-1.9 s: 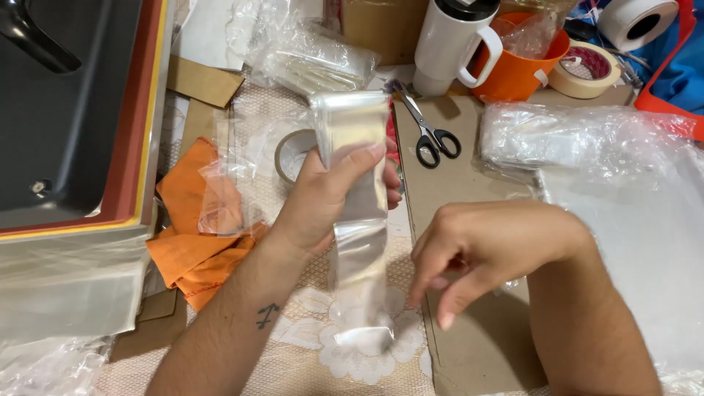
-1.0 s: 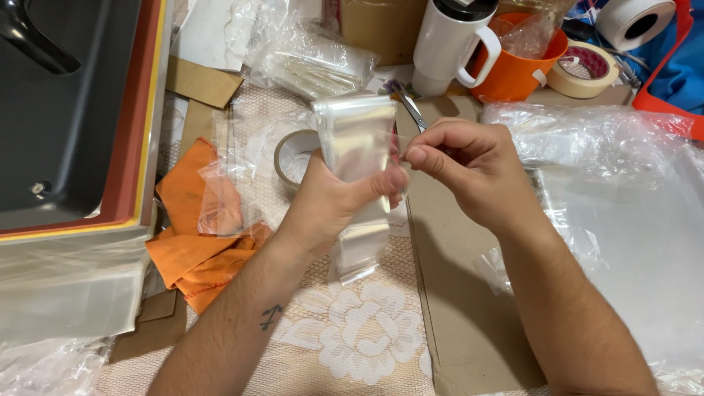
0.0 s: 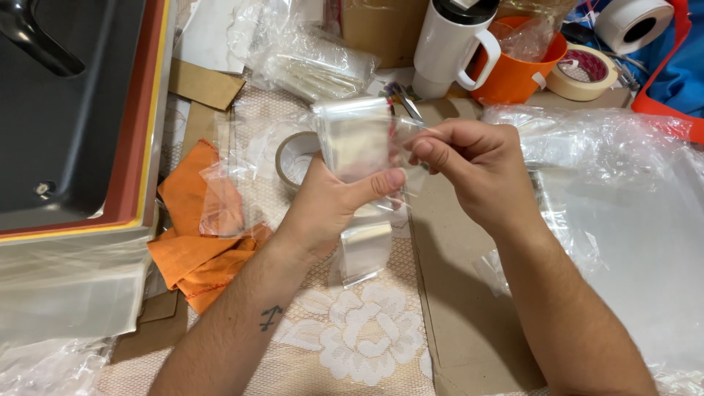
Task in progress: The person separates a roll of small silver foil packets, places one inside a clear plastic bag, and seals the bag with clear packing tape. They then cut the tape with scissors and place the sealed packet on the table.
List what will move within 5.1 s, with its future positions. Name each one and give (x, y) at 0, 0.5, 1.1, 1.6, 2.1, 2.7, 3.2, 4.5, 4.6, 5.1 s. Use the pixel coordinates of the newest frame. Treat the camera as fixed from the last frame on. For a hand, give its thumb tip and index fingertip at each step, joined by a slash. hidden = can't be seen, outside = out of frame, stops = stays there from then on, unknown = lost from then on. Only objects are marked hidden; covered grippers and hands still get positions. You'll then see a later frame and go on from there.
stack of narrow clear plastic bags: (361, 181) (344, 176) (358, 181) (350, 190) (365, 184) (361, 183) (354, 186) (364, 185) stops
left hand: (403, 177)/(401, 146) (369, 142)/(367, 134) (402, 168)/(398, 149) (379, 153)/(376, 141) (396, 166)/(408, 172) (401, 173)/(399, 144) (373, 137)/(386, 148) (401, 172)/(398, 147) (409, 180)/(407, 165) (390, 159)/(401, 155)
right hand: (416, 144)/(411, 148) (433, 181)/(427, 181) (410, 156)/(415, 164) (444, 253)/(412, 239) (416, 168)/(413, 162) (407, 160)/(409, 142) (408, 228)/(391, 232) (423, 162)/(426, 163) (417, 160)/(422, 137) (410, 153)/(414, 159)

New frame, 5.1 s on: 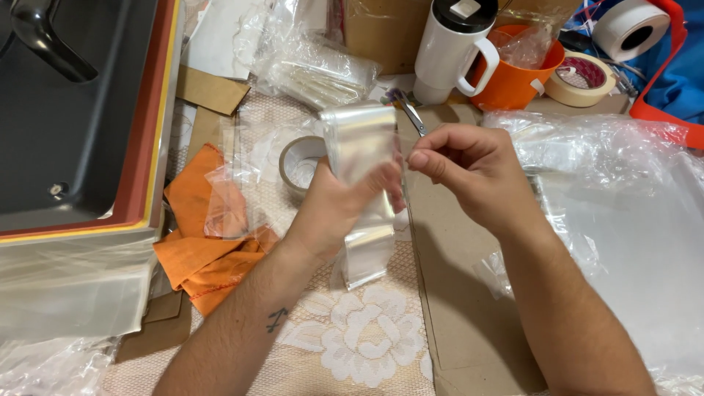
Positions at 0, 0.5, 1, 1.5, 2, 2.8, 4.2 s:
left hand: (392, 163)/(402, 160) (398, 167)/(399, 146) (415, 190)/(411, 152) (397, 171)/(400, 160) (418, 190)/(412, 172) (407, 179)/(406, 169) (416, 189)/(411, 163)
right hand: (411, 157)/(415, 163) (431, 167)/(426, 165) (404, 160)/(417, 166) (420, 212)/(424, 218) (408, 164)/(407, 171) (428, 154)/(436, 163) (407, 159)/(419, 166)

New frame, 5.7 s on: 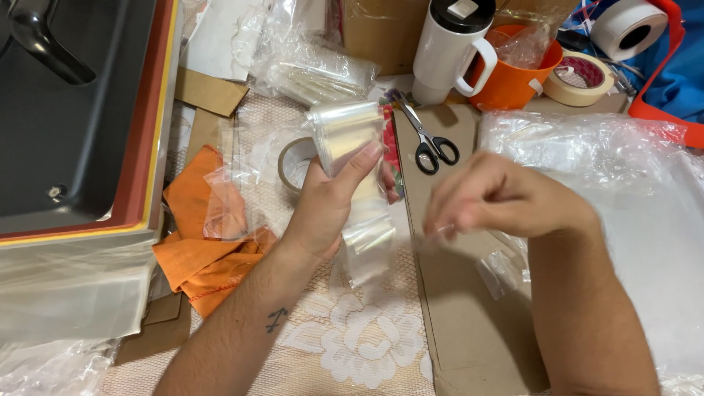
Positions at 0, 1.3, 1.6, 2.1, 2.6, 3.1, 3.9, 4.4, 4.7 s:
left hand: (379, 146)/(383, 152) (400, 170)/(396, 149) (413, 184)/(407, 164) (406, 177)/(401, 179) (388, 151)/(402, 170) (407, 179)/(405, 167) (356, 131)/(388, 154) (407, 179)/(405, 182) (388, 157)/(400, 180)
right hand: (452, 222)/(440, 245) (442, 159)/(433, 161) (408, 162)/(408, 166) (430, 156)/(432, 166) (426, 273)/(421, 281) (428, 147)/(433, 149) (409, 249)/(403, 248) (424, 150)/(434, 157) (415, 160)/(418, 167)

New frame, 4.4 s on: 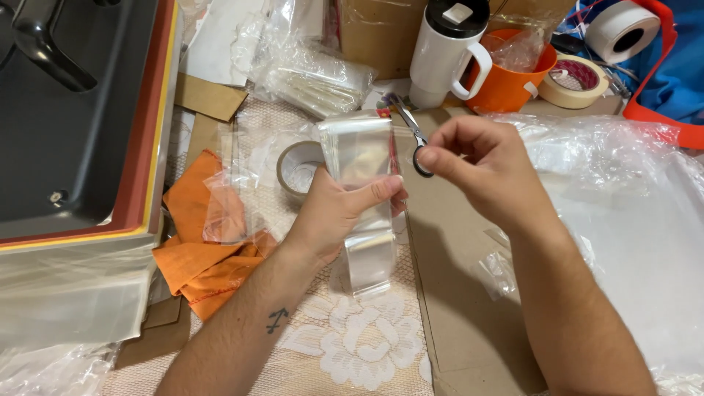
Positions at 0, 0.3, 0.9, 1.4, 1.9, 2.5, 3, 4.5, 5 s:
left hand: (402, 182)/(401, 185) (382, 160)/(395, 183) (402, 186)/(405, 179) (411, 188)/(404, 171) (379, 158)/(382, 161) (393, 175)/(389, 169) (398, 179)/(405, 166) (409, 180)/(404, 168) (359, 142)/(375, 156)
right hand: (418, 153)/(428, 160) (410, 163)/(413, 170) (412, 165)/(421, 154) (400, 163)/(406, 168) (417, 173)/(419, 173) (429, 253)/(436, 243) (398, 175)/(394, 181) (381, 173)/(396, 154) (404, 213)/(396, 214)

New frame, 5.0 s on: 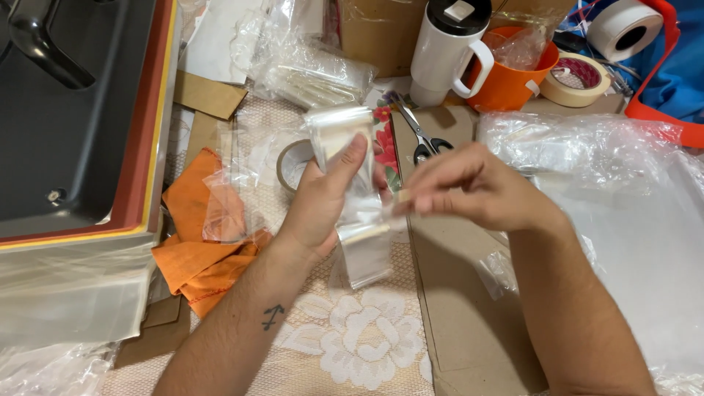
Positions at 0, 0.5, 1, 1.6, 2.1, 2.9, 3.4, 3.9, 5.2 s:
left hand: (361, 140)/(377, 154) (386, 164)/(381, 153) (384, 154)/(388, 161) (410, 179)/(406, 165) (372, 159)/(378, 161) (380, 149)/(389, 159) (399, 177)/(394, 173) (395, 159)/(402, 152) (393, 166)/(391, 157)
right hand: (407, 212)/(398, 212) (423, 146)/(432, 170) (406, 148)/(402, 162) (397, 163)/(407, 146) (452, 295)/(417, 272) (404, 175)/(401, 188) (424, 199)/(433, 201) (392, 166)/(402, 126) (402, 162)/(400, 167)

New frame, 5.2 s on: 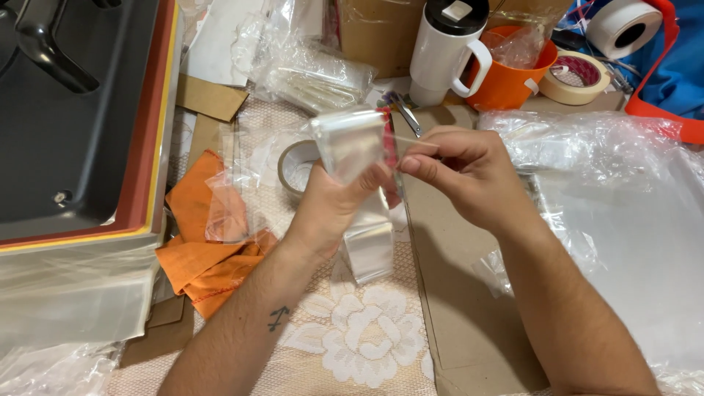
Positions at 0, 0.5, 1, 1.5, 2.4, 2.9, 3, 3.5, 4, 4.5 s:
stack of narrow clear plastic bags: (361, 192) (357, 191) (368, 199) (364, 272) (364, 260) stops
left hand: (391, 166)/(390, 157) (385, 166)/(384, 156) (416, 198)/(400, 160) (385, 209)/(388, 207) (397, 229)/(383, 203) (363, 198)/(368, 196) (367, 202)/(370, 199) (382, 208)/(373, 202) (394, 222)/(384, 205) (374, 208)/(374, 205)
right hand: (401, 162)/(398, 167) (412, 168)/(412, 174) (390, 165)/(399, 167) (406, 381)/(406, 377) (376, 202)/(382, 205) (393, 255)/(402, 278) (419, 230)/(410, 276) (373, 215)/(375, 223) (372, 203)/(381, 196) (407, 176)/(401, 196)

